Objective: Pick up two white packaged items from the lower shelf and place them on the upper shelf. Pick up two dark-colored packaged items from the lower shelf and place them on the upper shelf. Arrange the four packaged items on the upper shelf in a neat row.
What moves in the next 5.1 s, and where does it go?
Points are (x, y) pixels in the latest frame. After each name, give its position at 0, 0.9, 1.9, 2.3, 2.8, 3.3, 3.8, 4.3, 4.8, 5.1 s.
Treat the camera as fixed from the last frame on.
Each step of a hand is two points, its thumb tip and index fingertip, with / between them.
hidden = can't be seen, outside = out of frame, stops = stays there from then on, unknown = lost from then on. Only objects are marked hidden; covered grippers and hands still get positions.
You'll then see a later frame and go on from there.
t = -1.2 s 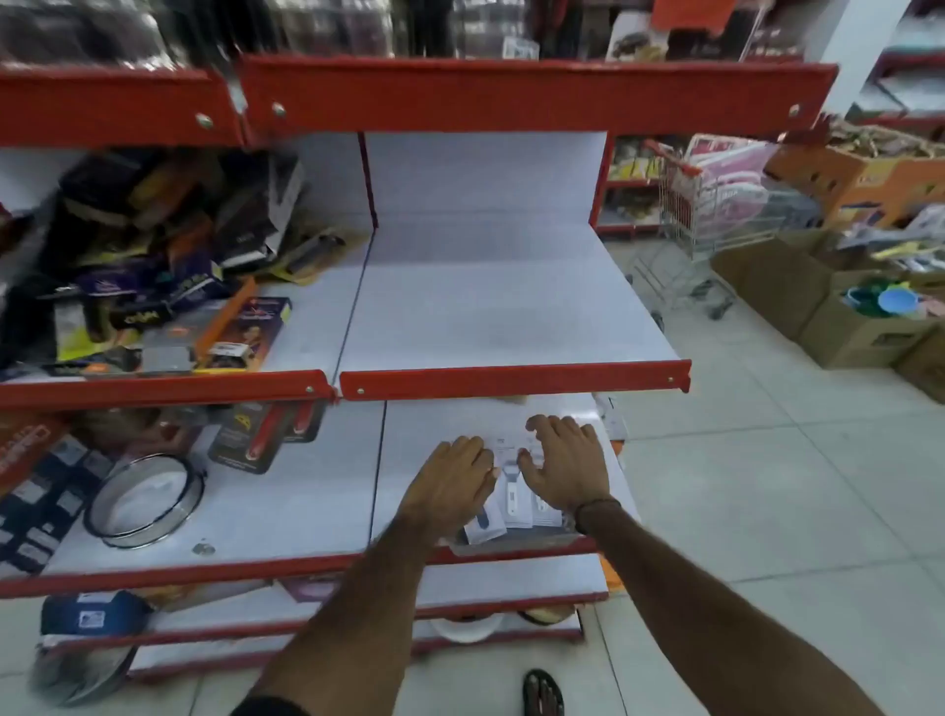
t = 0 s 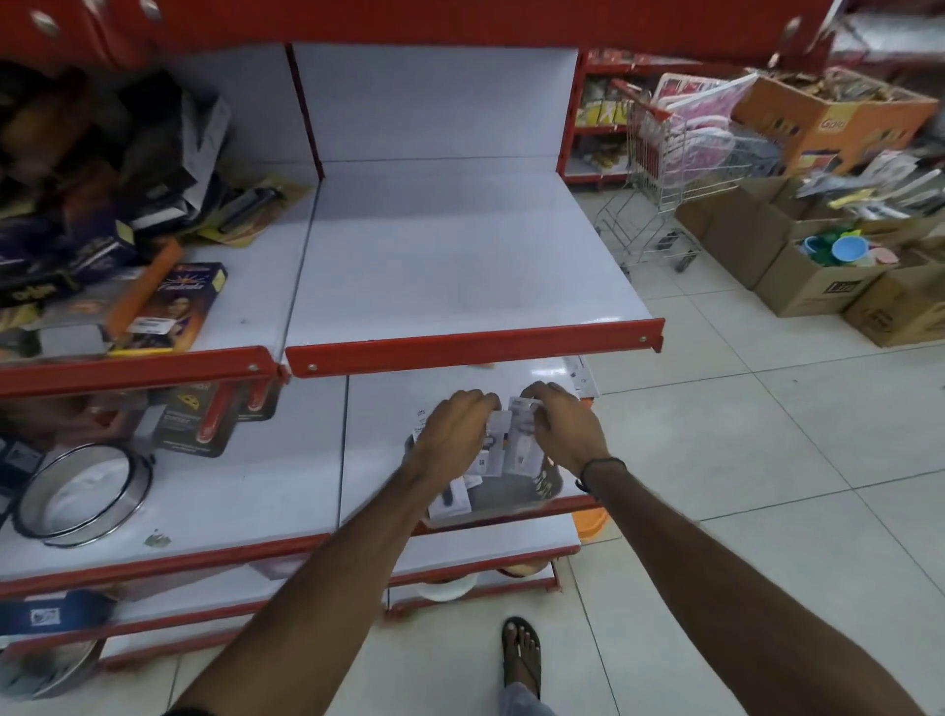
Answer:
white bottle opener pack: (489, 446) (369, 276) (384, 304) (384, 304) (384, 304) (384, 304) (384, 304) (384, 304) (377, 296) (365, 286)
white bottle opener pack: (523, 440) (440, 266) (434, 303) stops
dark bottle opener pack: (449, 496) (449, 496) (449, 496) (449, 496) (443, 477) (450, 444) (489, 249) (499, 297) (500, 318) (500, 318)
dark bottle opener pack: hidden (463, 454) (463, 454) (463, 454) (465, 455) (496, 432) (565, 257) (556, 294) (556, 300) (556, 303)
left hand: (487, 431)/(492, 411) (351, 218)/(367, 215) (419, 434)/(423, 419) (429, 449)/(421, 419) (430, 423)/(429, 422) (437, 390)/(458, 367) (454, 183)/(483, 178) (472, 248)/(489, 245) (386, 306)/(384, 283) (384, 312)/(386, 283)
right hand: (535, 414)/(526, 400) (447, 210)/(424, 208) (468, 415)/(458, 410) (459, 422)/(444, 388) (463, 409)/(457, 402) (509, 379)/(486, 361) (578, 179)/(554, 172) (552, 239)/(537, 237) (446, 323)/(435, 282) (444, 326)/(430, 286)

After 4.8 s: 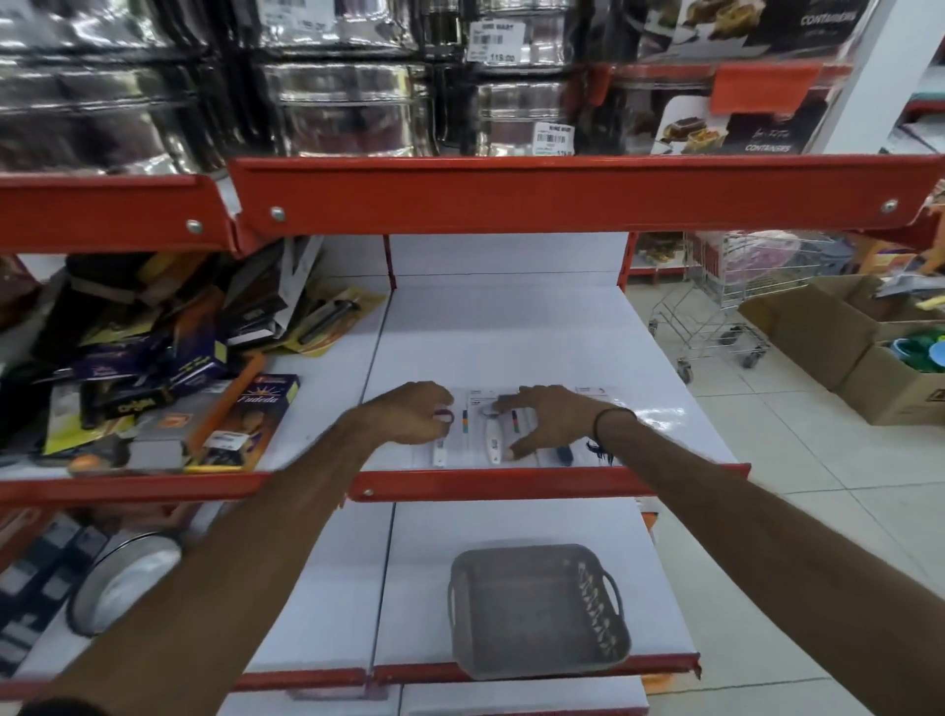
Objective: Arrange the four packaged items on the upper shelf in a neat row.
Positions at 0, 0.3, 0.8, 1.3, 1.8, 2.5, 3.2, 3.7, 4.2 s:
white bottle opener pack: (440, 434) (431, 438) (465, 445) stops
white bottle opener pack: (493, 430) (492, 431) (497, 430) (492, 431) (494, 428) (487, 398) stops
dark bottle opener pack: (563, 449) (563, 449) (556, 428) (548, 432) stops
dark bottle opener pack: (623, 430) (623, 434) (623, 442) (623, 442) (623, 442) (623, 442) (610, 430) (599, 431) (597, 430)
left hand: (445, 427)/(445, 401) (443, 434)/(447, 401) (494, 439)/(493, 399) (499, 450)/(497, 409) (498, 450)/(498, 408) (542, 439)/(528, 397) (556, 462)/(534, 423) stops
right hand: (506, 452)/(495, 404) (503, 455)/(490, 409) (565, 455)/(542, 396) (550, 457)/(534, 405) (549, 457)/(535, 405) (580, 446)/(566, 390) (626, 455)/(594, 399) (613, 454)/(584, 401) (614, 459)/(585, 402)

